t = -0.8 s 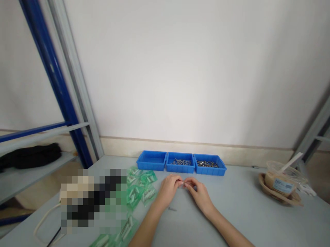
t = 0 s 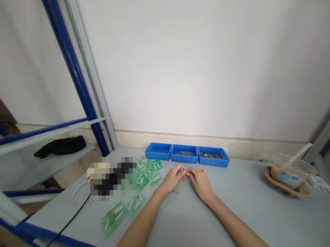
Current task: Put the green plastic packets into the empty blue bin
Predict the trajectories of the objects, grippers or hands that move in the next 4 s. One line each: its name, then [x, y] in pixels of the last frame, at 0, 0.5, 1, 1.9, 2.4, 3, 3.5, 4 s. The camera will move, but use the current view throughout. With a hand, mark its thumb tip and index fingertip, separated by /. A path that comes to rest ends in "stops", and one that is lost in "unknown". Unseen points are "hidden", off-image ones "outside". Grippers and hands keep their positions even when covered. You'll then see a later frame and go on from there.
small metal screw: [186, 172] [186, 172] [186, 172] [170, 156] hidden hidden hidden hidden
small metal screw: [176, 191] [176, 191] [176, 191] [171, 192] [187, 171] [187, 172] [191, 173] [189, 170]
left hand: [186, 171]/[186, 173] [185, 171]/[185, 175] [185, 169]/[184, 178] [170, 155]/[171, 165] [186, 169]/[185, 177] [187, 172]/[186, 174] [188, 173]/[187, 176] [189, 172]/[187, 178]
right hand: [187, 172]/[186, 178] [189, 172]/[184, 174] [188, 171]/[186, 175] [169, 192]/[171, 187] [189, 169]/[186, 171] stops

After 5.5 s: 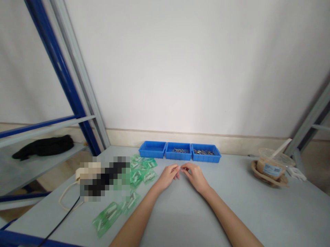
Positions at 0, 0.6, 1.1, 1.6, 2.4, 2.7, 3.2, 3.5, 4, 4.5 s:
green plastic packet: [149, 163] [149, 163] [149, 163] [149, 163] [149, 162] [170, 166] [181, 168] [180, 167] [181, 166] [157, 143]
left hand: [180, 167]/[179, 175] [180, 167]/[180, 173] [180, 167]/[179, 175] [180, 164]/[178, 176] [157, 166]/[155, 162] [171, 171]/[173, 168] [181, 166]/[179, 164] [180, 168]/[178, 167] [179, 163]/[178, 168] [154, 141]/[155, 145]
right hand: [182, 169]/[180, 171] [181, 171]/[182, 175] [181, 172]/[180, 174] [182, 171]/[179, 173] [186, 161]/[184, 166] [182, 172]/[179, 164] [182, 166]/[184, 167] [182, 169]/[182, 165] [184, 164]/[182, 165] [179, 169]/[177, 174]

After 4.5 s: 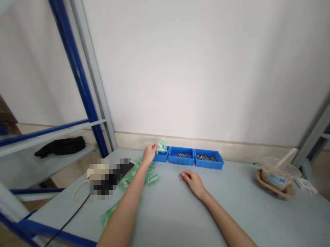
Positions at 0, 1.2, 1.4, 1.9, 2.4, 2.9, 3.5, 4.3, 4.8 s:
green plastic packet: [161, 147] [154, 150] stops
green plastic packet: [153, 178] [180, 169] [179, 170] [182, 167] [181, 169] [166, 152] [161, 153] stops
green plastic packet: hidden [140, 179] [140, 179] [140, 179] [140, 179] hidden hidden [144, 170] [164, 166]
left hand: [158, 145]/[159, 149] [183, 169]/[181, 170] [179, 171]/[179, 170] [180, 170]/[179, 169] [180, 171]/[180, 169] [166, 150]/[164, 153] [158, 151]/[158, 149] [148, 172]/[146, 167] [163, 170]/[165, 168]
right hand: [182, 173]/[180, 178] [183, 172]/[182, 174] [182, 172]/[182, 171] [185, 169]/[185, 168] [184, 171]/[183, 170] [182, 169]/[179, 172] [181, 172]/[178, 176] stops

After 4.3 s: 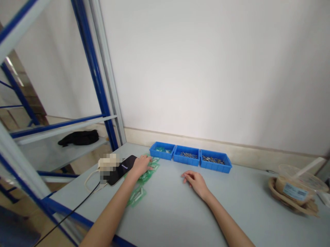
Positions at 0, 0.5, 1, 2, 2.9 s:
green plastic packet: [148, 165] [168, 164] [187, 173] [183, 173] [165, 147]
left hand: [152, 168]/[151, 163] [167, 168]/[169, 166] [184, 173]/[184, 165] [182, 175]/[181, 172] [163, 146]/[163, 149]
right hand: [185, 175]/[181, 178] [184, 174]/[182, 177] [188, 169]/[186, 169] [186, 175]/[186, 171] [184, 172]/[183, 171]

